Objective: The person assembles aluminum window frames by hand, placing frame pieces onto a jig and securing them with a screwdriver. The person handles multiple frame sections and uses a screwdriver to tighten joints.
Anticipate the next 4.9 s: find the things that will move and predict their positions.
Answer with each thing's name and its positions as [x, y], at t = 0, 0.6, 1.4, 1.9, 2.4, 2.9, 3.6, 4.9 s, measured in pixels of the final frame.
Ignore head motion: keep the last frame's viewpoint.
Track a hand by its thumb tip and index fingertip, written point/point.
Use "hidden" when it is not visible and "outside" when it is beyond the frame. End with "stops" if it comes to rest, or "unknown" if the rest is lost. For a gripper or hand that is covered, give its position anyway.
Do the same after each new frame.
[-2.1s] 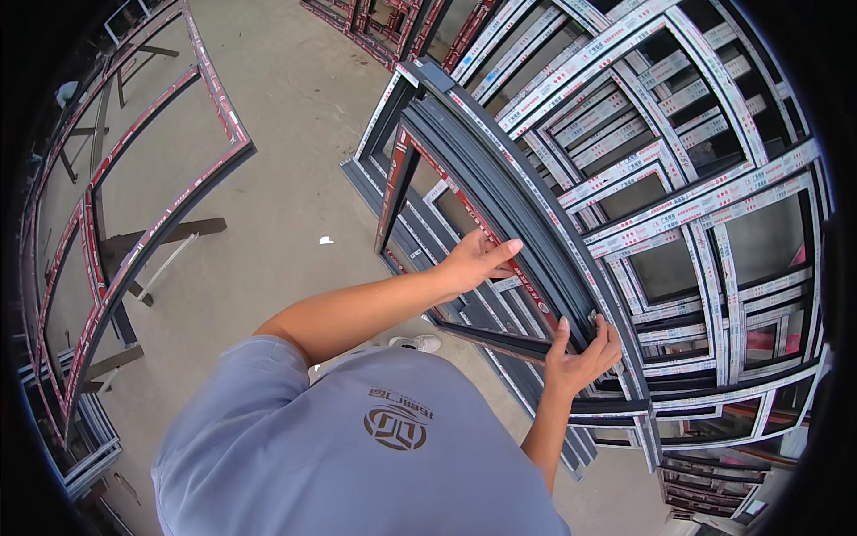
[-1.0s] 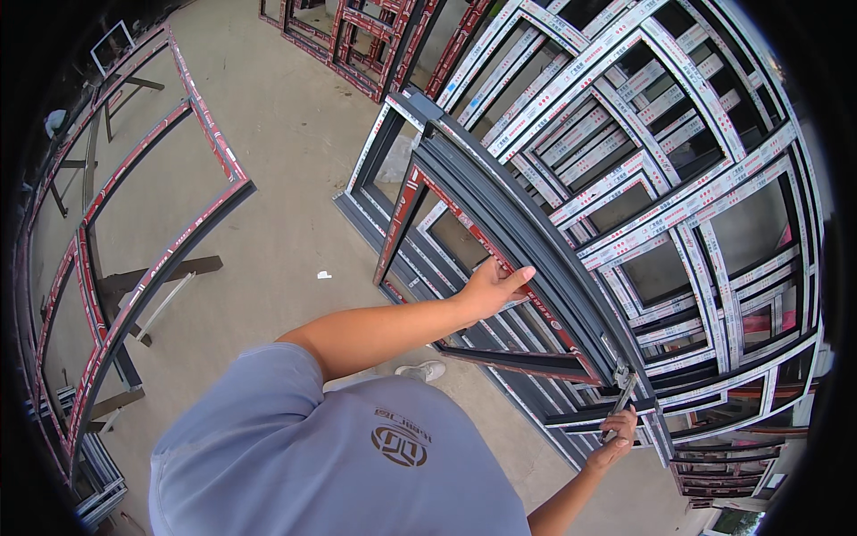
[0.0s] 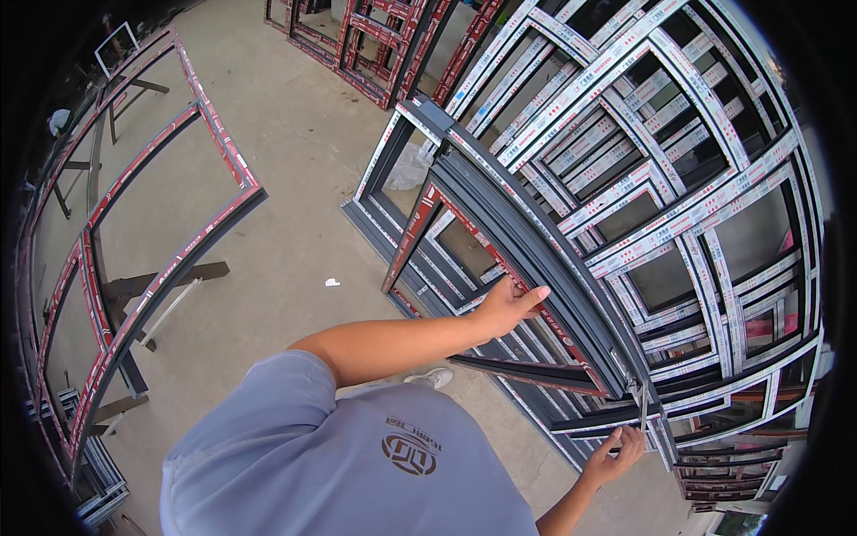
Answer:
small grey window sash with red tape: [502, 284] [501, 281] [513, 246] [447, 162] [425, 100] [425, 100] [351, 24] [328, 5]
left hand: [545, 287]/[537, 284] [517, 266]/[506, 263] [446, 241]/[429, 240] [403, 171]/[409, 136] [388, 122]/[400, 91] [390, 102]/[404, 81] [350, 39]/[358, 39] [319, 15]/[339, 8]
right hand: [621, 431]/[623, 432] [524, 328]/[515, 333] [563, 226]/[525, 222] [494, 130]/[467, 173] [473, 67]/[444, 117] [496, 78]/[457, 126] outside/[382, 25] outside/[336, 11]

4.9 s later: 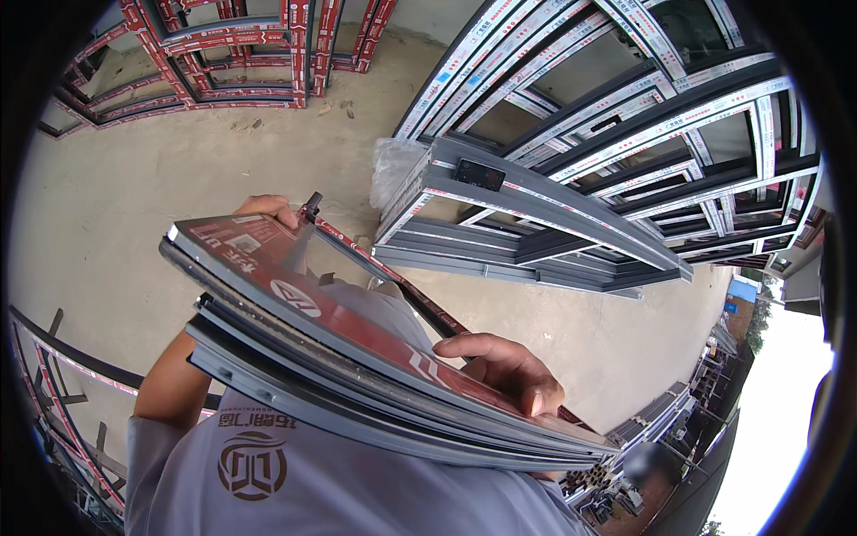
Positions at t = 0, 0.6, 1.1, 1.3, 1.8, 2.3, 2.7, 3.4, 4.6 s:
small grey window sash with red tape: [375, 342] [72, 229] [39, 176] hidden hidden hidden hidden hidden hidden
left hand: [299, 302]/[279, 209] [70, 202]/[66, 159] unknown
right hand: [523, 399]/[422, 340] [36, 213]/[69, 215] unknown

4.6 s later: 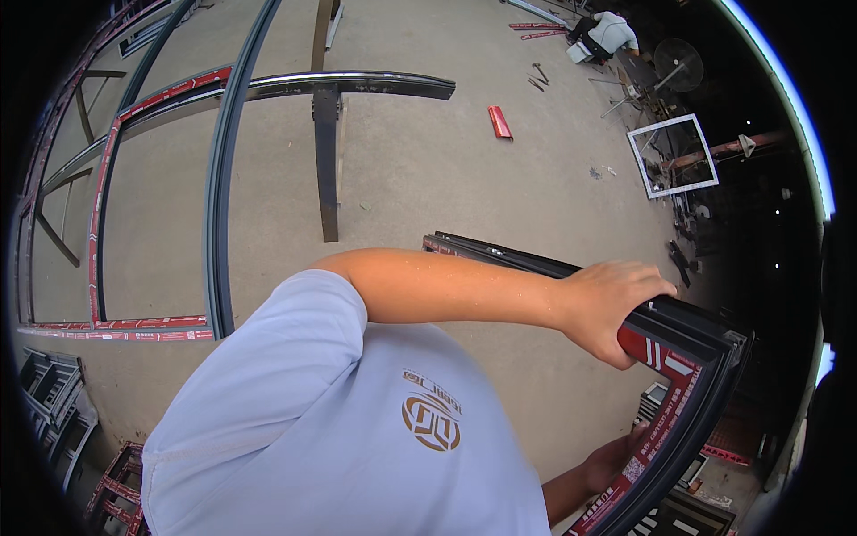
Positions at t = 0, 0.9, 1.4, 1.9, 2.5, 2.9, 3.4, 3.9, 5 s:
small grey window sash with red tape: [596, 368] [659, 196] [658, 139] [617, 26] outside outside outside outside outside
left hand: [623, 351]/[668, 289] [563, 163]/[571, 182] [606, 87]/[614, 103] outside outside unknown
right hand: [640, 494]/[669, 445] [781, 282]/[791, 273] [760, 258]/[765, 252] [757, 162]/[763, 157] [680, 38]/[679, 26] outside outside outside outside

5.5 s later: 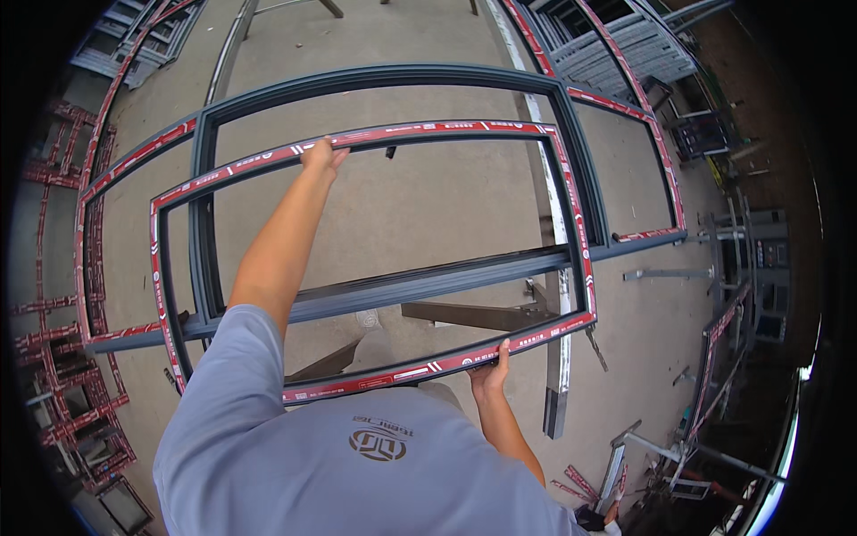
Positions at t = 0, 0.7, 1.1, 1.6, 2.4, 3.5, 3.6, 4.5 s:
small grey window sash with red tape: [375, 255] [421, 256] [437, 259] [454, 270] [331, 331] [242, 326] [243, 322] [259, 314]
left hand: [329, 137]/[330, 142] [400, 356]/[385, 325] [384, 364]/[375, 343] [382, 361]/[373, 339] [276, 425]/[248, 423] [182, 419]/[192, 419] [193, 430]/[197, 426] [227, 420]/[223, 410]
right hand: [508, 343]/[490, 339] [498, 353]/[499, 349] [568, 334]/[574, 325] [571, 335]/[583, 324] [413, 393]/[408, 380] [294, 374]/[299, 350] [295, 372]/[300, 349] [301, 371]/[311, 349]

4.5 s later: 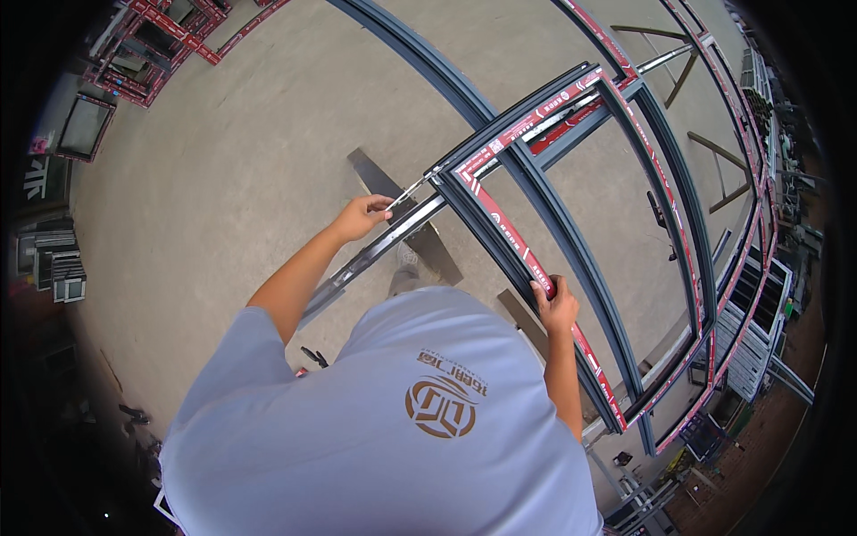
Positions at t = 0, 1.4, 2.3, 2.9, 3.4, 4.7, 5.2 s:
small grey window sash with red tape: [583, 234] [623, 290] [595, 259] [611, 263] [613, 271] [692, 261] [671, 217]
left hand: [391, 216]/[392, 203] [554, 304]/[548, 287] [620, 181]/[599, 162] [635, 145]/[620, 142] [636, 146]/[627, 150] [735, 146]/[732, 147] [717, 156]/[713, 151]
right hand: [532, 285]/[551, 283] [606, 387]/[584, 407] [609, 408]/[590, 395] [603, 400]/[585, 384] [593, 403]/[575, 389] [662, 379]/[651, 369] [671, 357]/[660, 350]

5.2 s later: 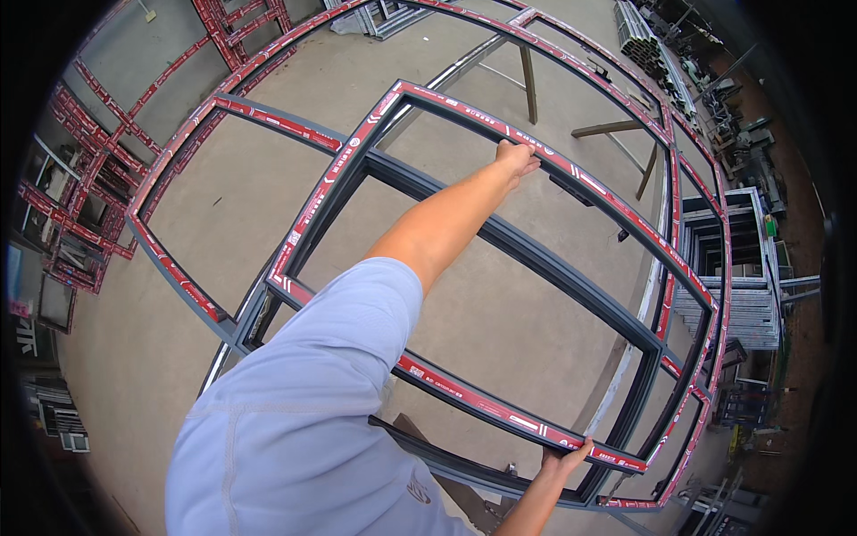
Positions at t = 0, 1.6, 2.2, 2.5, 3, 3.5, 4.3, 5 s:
small grey window sash with red tape: [495, 275] [512, 307] [446, 286] [440, 278] [432, 279] [424, 284] [428, 278] [455, 281]
left hand: [530, 145]/[525, 145] [320, 341]/[313, 303] [279, 302]/[266, 280] [279, 303]/[275, 277] [285, 294]/[282, 269] [295, 296]/[264, 265] [298, 292]/[270, 274] [273, 325]/[259, 304]
right hand: [590, 437]/[579, 428] [535, 399]/[575, 390] [460, 382]/[486, 365] [455, 382]/[488, 377] [461, 374]/[492, 370] [464, 370]/[496, 367] stops

